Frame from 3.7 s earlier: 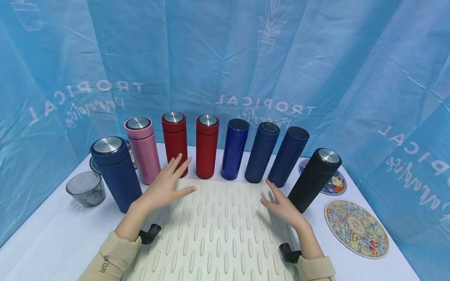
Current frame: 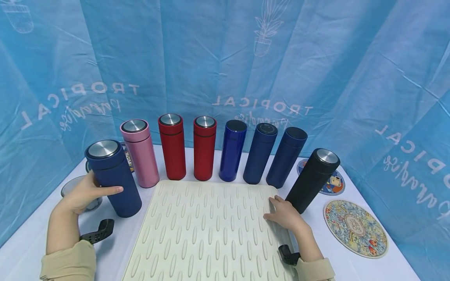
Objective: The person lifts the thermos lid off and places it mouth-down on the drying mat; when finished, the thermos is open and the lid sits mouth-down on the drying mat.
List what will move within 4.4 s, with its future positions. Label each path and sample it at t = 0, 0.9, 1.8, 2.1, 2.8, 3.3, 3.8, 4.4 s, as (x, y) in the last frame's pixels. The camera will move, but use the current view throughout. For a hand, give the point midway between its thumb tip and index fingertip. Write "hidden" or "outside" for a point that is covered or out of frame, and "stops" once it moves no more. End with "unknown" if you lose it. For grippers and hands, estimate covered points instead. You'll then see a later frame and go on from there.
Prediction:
navy blue thermos body: (118, 187) (140, 173) (173, 171) (174, 172) (189, 173) (182, 185) (185, 189) (186, 188)
navy thermos lid with silver top: (105, 154) (128, 141) (180, 147) (184, 149) (210, 163) (226, 178) (231, 186) (234, 188)
left hand: (115, 172) (139, 159) (177, 163) (179, 164) (193, 172) (203, 182) (207, 188) (209, 189)

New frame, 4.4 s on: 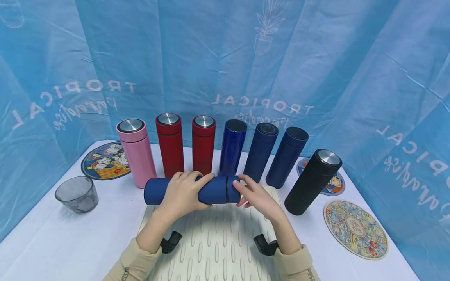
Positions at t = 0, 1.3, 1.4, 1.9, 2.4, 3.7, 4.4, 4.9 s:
right hand: (230, 179) (227, 186) (226, 187) (226, 190) (226, 192) (228, 185) (227, 190) (227, 186)

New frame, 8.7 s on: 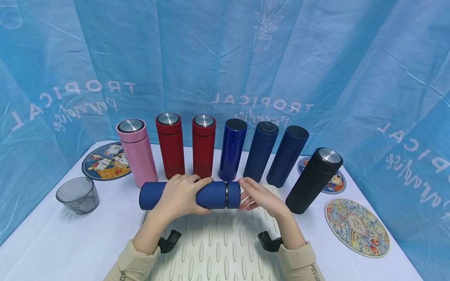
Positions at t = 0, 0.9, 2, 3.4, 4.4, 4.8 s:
navy blue thermos body: (183, 195) (183, 195) (184, 196) (182, 195) (177, 178) (152, 170)
navy thermos lid with silver top: (234, 195) (234, 194) (235, 196) (236, 193) (244, 188) (244, 188)
left hand: (207, 195) (207, 195) (207, 196) (206, 194) (188, 175) (155, 161)
right hand: (233, 182) (230, 188) (231, 187) (231, 192) (241, 188) (240, 188)

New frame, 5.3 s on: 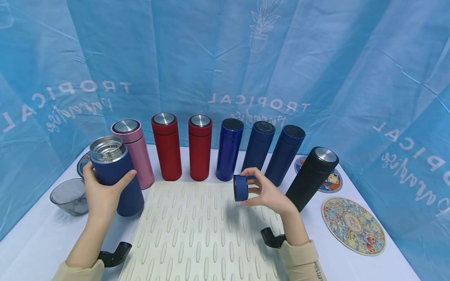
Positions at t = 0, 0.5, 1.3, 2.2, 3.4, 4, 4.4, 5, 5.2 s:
navy blue thermos body: (118, 178) (110, 183) stops
navy thermos lid with silver top: (240, 188) (241, 188) (240, 188) (237, 187) (180, 187) (167, 190) (165, 197) stops
left hand: (114, 162) (104, 169) stops
right hand: (237, 188) (237, 188) (237, 189) (232, 187) (173, 184) (160, 188) (158, 194) (159, 196) (161, 191)

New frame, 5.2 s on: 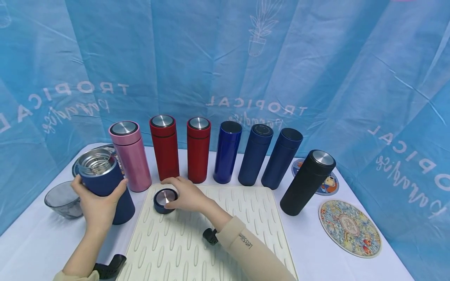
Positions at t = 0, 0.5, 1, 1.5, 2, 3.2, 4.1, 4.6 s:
left hand: (101, 174) (102, 174) (102, 174) (103, 174) (103, 174) (141, 170) (149, 152) (134, 149)
right hand: (159, 193) (175, 187) (197, 182) (224, 180) (242, 181) (255, 187) (253, 190) unknown

